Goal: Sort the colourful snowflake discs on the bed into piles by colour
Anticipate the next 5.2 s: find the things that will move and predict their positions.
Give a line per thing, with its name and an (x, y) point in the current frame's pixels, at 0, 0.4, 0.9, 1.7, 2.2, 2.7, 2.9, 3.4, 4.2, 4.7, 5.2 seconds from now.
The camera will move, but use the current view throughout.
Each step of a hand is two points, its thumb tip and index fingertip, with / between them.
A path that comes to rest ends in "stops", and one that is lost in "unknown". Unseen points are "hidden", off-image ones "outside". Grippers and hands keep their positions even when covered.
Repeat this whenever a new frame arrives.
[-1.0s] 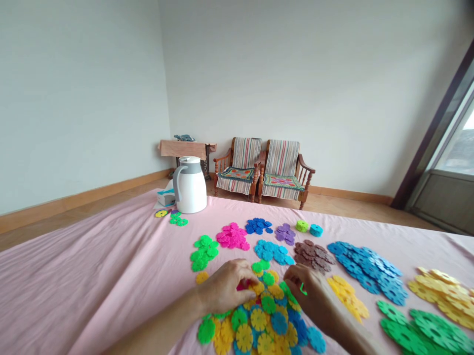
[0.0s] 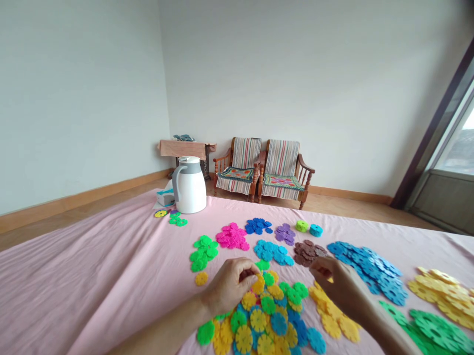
yellow snowflake disc: (258, 286) (264, 279) (322, 287) hidden hidden hidden hidden hidden hidden hidden hidden
green snowflake disc: (300, 290) (300, 290) (300, 290) (299, 291) (278, 291) (266, 281) (259, 270) (209, 244) hidden hidden hidden
green snowflake disc: (267, 305) (267, 305) (267, 305) (266, 302) (251, 291) (246, 289) (253, 273) (211, 254) hidden hidden hidden
green snowflake disc: hidden hidden hidden (244, 272) (244, 272) (244, 272) (244, 272) (244, 272) (243, 273) (219, 248) hidden
left hand: (255, 279)/(260, 281) (266, 282)/(268, 281) (258, 276)/(260, 279) outside/(288, 324) (263, 295)/(263, 298) (267, 290)/(263, 292) (257, 273)/(252, 280) (215, 242)/(216, 241) (240, 279)/(248, 273) (215, 246)/(220, 245) (252, 294)/(257, 282)
right hand: (311, 270)/(312, 278) (265, 285)/(269, 291) (325, 287)/(330, 295) (309, 296)/(297, 287) (286, 299)/(277, 288) (269, 292)/(262, 267) (265, 290)/(261, 265) (284, 271)/(279, 264) (280, 279)/(273, 279) (282, 279)/(276, 281) (283, 279)/(277, 282)

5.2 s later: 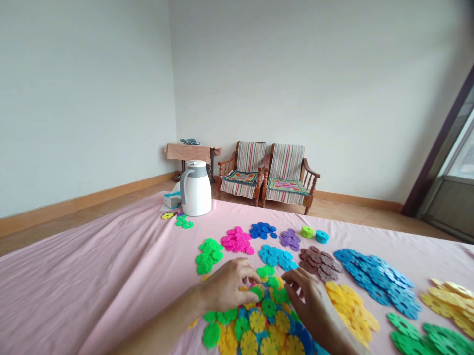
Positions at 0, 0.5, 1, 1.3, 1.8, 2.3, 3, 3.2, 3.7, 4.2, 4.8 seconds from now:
green snowflake disc: (256, 293) (251, 278) (221, 251) hidden hidden hidden hidden hidden hidden hidden hidden
green snowflake disc: (261, 272) (261, 272) (261, 272) (264, 274) (253, 270) (212, 242) hidden hidden hidden hidden hidden
green snowflake disc: (273, 283) (273, 283) (273, 283) (273, 283) (273, 283) (273, 283) (277, 288) (264, 278) (233, 247) hidden hidden
left hand: (258, 299)/(263, 287) (245, 274)/(251, 275) (224, 251)/(231, 251) (258, 277)/(275, 275) (252, 269)/(260, 275) (213, 241)/(219, 241) (249, 275)/(256, 281) (261, 286)/(267, 281) (228, 248)/(229, 253) (231, 278)/(234, 272) (223, 292)/(229, 283)
right hand: (289, 285)/(283, 288) (289, 286)/(283, 290) (287, 286)/(282, 289) (286, 286)/(281, 291) (286, 287)/(281, 291) (286, 288)/(281, 291) (282, 292)/(278, 295) (281, 284)/(275, 291) (279, 283)/(276, 294) (279, 284)/(278, 297) (278, 284)/(278, 298)

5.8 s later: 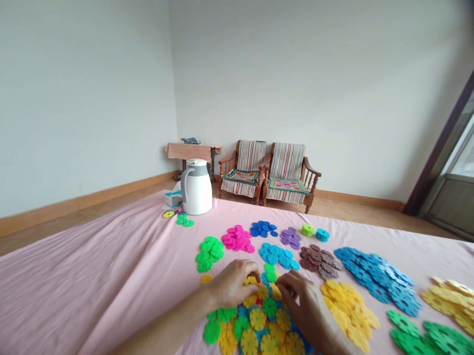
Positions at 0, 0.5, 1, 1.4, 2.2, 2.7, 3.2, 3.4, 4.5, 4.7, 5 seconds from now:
yellow snowflake disc: (250, 281) (254, 289) (255, 296) (264, 288) (269, 283) (281, 281) (328, 289) hidden hidden hidden hidden
green snowflake disc: (270, 268) (270, 268) (270, 268) (270, 268) (270, 268) (270, 268) (270, 268) (270, 268) (262, 271) (259, 272) (254, 274)
left hand: (258, 290)/(262, 288) (260, 306)/(265, 295) (263, 318)/(269, 299) (266, 293)/(264, 288) (262, 281)/(273, 270) (264, 283)/(273, 272) (267, 307)/(274, 292) (266, 303)/(270, 293) (256, 277)/(271, 269) (259, 279)/(273, 276) (253, 278)/(262, 278)
right hand: (279, 283)/(278, 296) (279, 284)/(277, 296) (278, 284)/(276, 297) (277, 288)/(272, 288) (271, 285)/(270, 283) (284, 279)/(289, 289) (327, 287)/(330, 291) (310, 284)/(308, 284) (287, 284)/(281, 282) (293, 296)/(290, 292) (297, 299)/(294, 296)

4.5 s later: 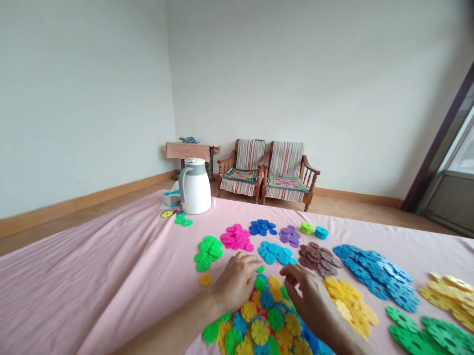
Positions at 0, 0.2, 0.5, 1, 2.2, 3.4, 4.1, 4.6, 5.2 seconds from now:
green snowflake disc: (261, 269) (258, 271) (253, 273) (249, 277) (244, 257) (225, 257) stops
green snowflake disc: (261, 283) (261, 283) (261, 283) (261, 283) (261, 283) hidden (262, 284) (257, 284) (248, 281)
left hand: (255, 276)/(270, 268) (258, 278)/(272, 274) (252, 276)/(261, 276) (247, 283)/(251, 276) (241, 259)/(241, 260) (268, 325)/(265, 303) (257, 288)/(263, 284) (262, 295)/(272, 281) (255, 288)/(255, 281)
right hand: (286, 282)/(280, 280) (293, 294)/(289, 290) (296, 296)/(293, 294) (288, 286)/(286, 290) (279, 279)/(281, 291) (279, 283)/(281, 293) stops

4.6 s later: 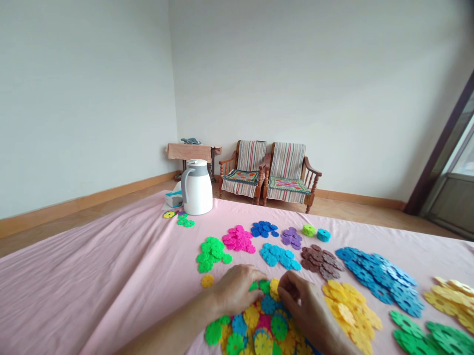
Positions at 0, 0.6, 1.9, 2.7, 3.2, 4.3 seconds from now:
green snowflake disc: (259, 286) (249, 282) (232, 250) stops
green snowflake disc: (279, 325) (279, 325) (268, 301) hidden hidden hidden
yellow snowflake disc: (276, 287) (276, 287) (276, 287) (275, 287) (303, 274) (310, 279)
left hand: (264, 297)/(274, 283) (257, 290)/(257, 283) (273, 306)/(277, 309) (243, 262)/(247, 263) (262, 290)/(272, 286) (262, 290)/(271, 289)
right hand: (280, 287)/(282, 298) (281, 287)/(283, 298) (285, 285)/(287, 296) (280, 291)/(267, 280) (305, 271)/(298, 274) (283, 287)/(279, 291)

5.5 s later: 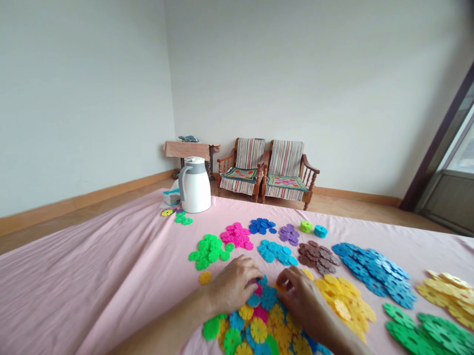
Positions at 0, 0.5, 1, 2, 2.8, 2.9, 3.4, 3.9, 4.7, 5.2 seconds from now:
yellow snowflake disc: hidden hidden hidden hidden (296, 325) (296, 323) (298, 290) (311, 280) hidden hidden
right hand: (283, 291)/(278, 289) (287, 294)/(279, 290) (289, 301)/(284, 295) (305, 326)/(298, 314) (305, 310)/(300, 309) (306, 326)/(297, 315) (300, 284)/(302, 296) (296, 273)/(292, 278) (286, 318)/(277, 306) (299, 280)/(299, 285)

